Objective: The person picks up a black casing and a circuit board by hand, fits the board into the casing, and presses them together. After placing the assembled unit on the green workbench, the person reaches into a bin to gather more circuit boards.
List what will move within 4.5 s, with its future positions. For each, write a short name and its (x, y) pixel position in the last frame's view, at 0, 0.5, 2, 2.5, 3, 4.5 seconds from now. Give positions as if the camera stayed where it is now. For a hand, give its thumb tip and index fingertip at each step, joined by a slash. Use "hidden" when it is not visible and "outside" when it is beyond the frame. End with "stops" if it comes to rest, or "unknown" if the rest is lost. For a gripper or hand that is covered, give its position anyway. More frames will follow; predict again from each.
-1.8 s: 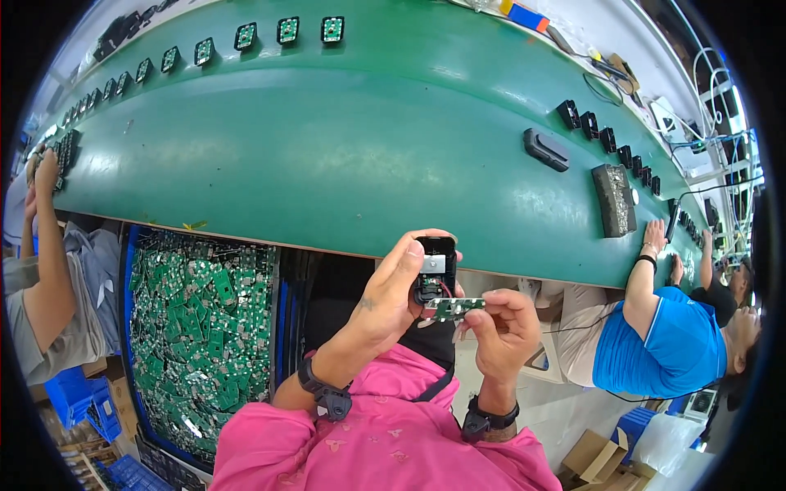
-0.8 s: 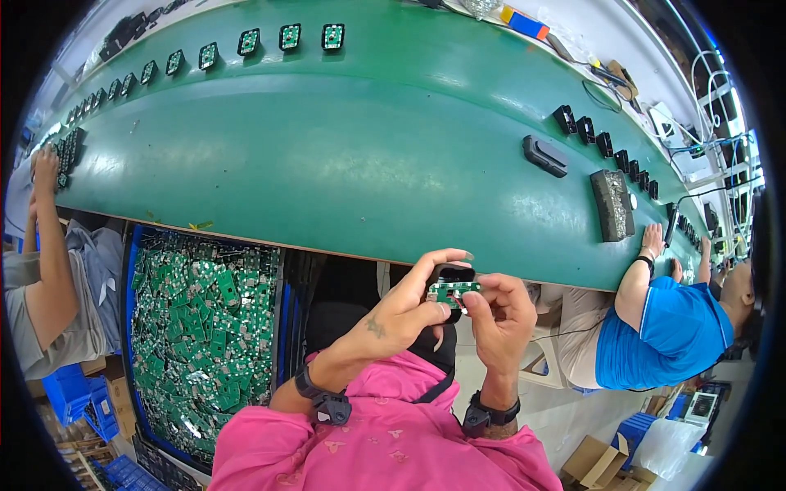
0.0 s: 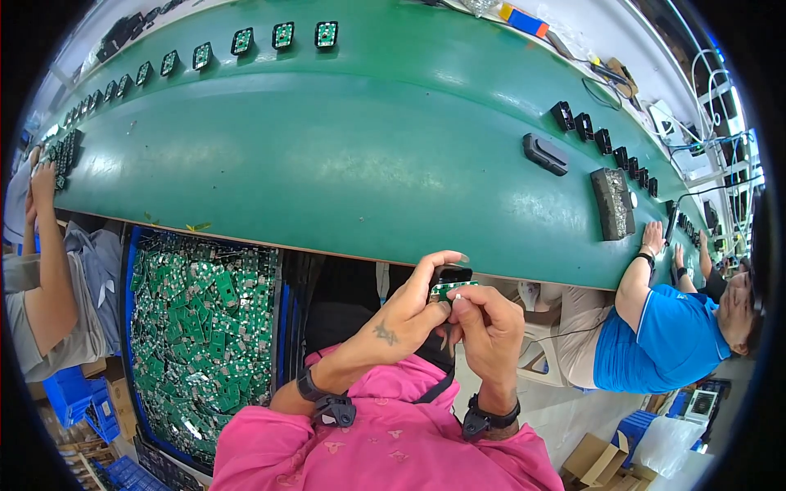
left hand: (451, 302)/(457, 260) (434, 311)/(450, 249) (450, 268)/(464, 248) (452, 295)/(463, 241) (444, 296)/(461, 253) (440, 275)/(451, 240)
right hand: (453, 304)/(451, 297) (462, 308)/(464, 309) (479, 288)/(478, 302) (468, 292)/(470, 305) (469, 278)/(476, 289) (461, 273)/(468, 253)

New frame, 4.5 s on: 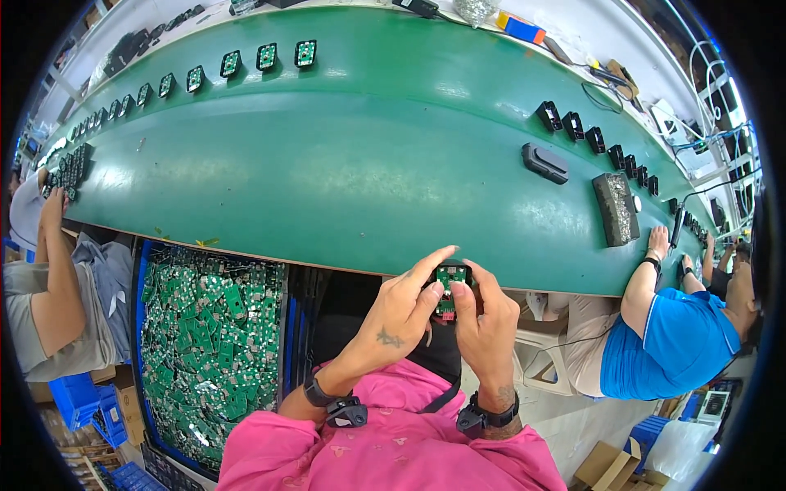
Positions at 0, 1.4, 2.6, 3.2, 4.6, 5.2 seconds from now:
black plastic casing: (452, 290) (339, 57) (363, 72) (442, 157) (428, 151) (338, 56)
green circuit board: (451, 291) (339, 57) (362, 72) (441, 156) (426, 151) (338, 56)
left hand: (437, 286)/(448, 252) (334, 52)/(335, 42) (360, 65)/(351, 76) (428, 153)/(428, 144) (402, 171)/(432, 115) (340, 78)/(351, 32)
right hand: (458, 284)/(466, 264) (420, 240)/(430, 218) (427, 239)/(432, 224) (458, 166)/(450, 146) (429, 162)/(439, 143) (425, 223)/(432, 206)

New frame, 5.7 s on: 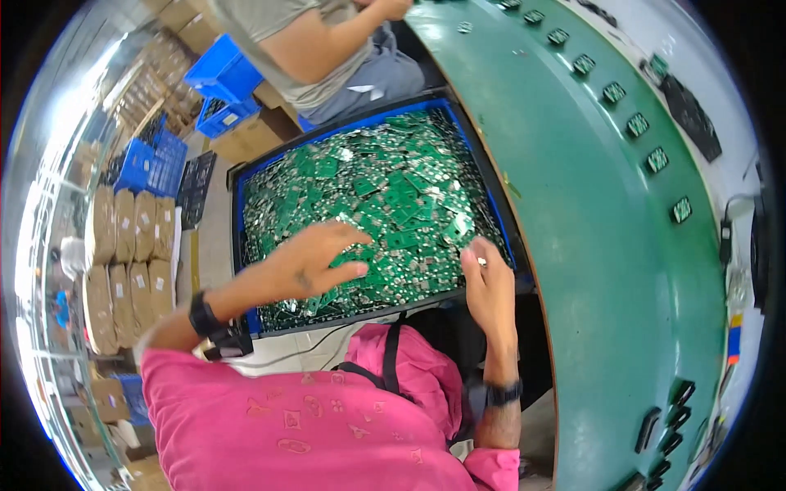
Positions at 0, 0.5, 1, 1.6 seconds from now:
left hand: (370, 267)/(371, 235) (411, 234)/(408, 201) (397, 235)/(392, 204) (431, 236)/(417, 203)
right hand: (469, 257)/(481, 238) (449, 229)/(458, 219) (451, 236)/(450, 226) (442, 233)/(435, 220)

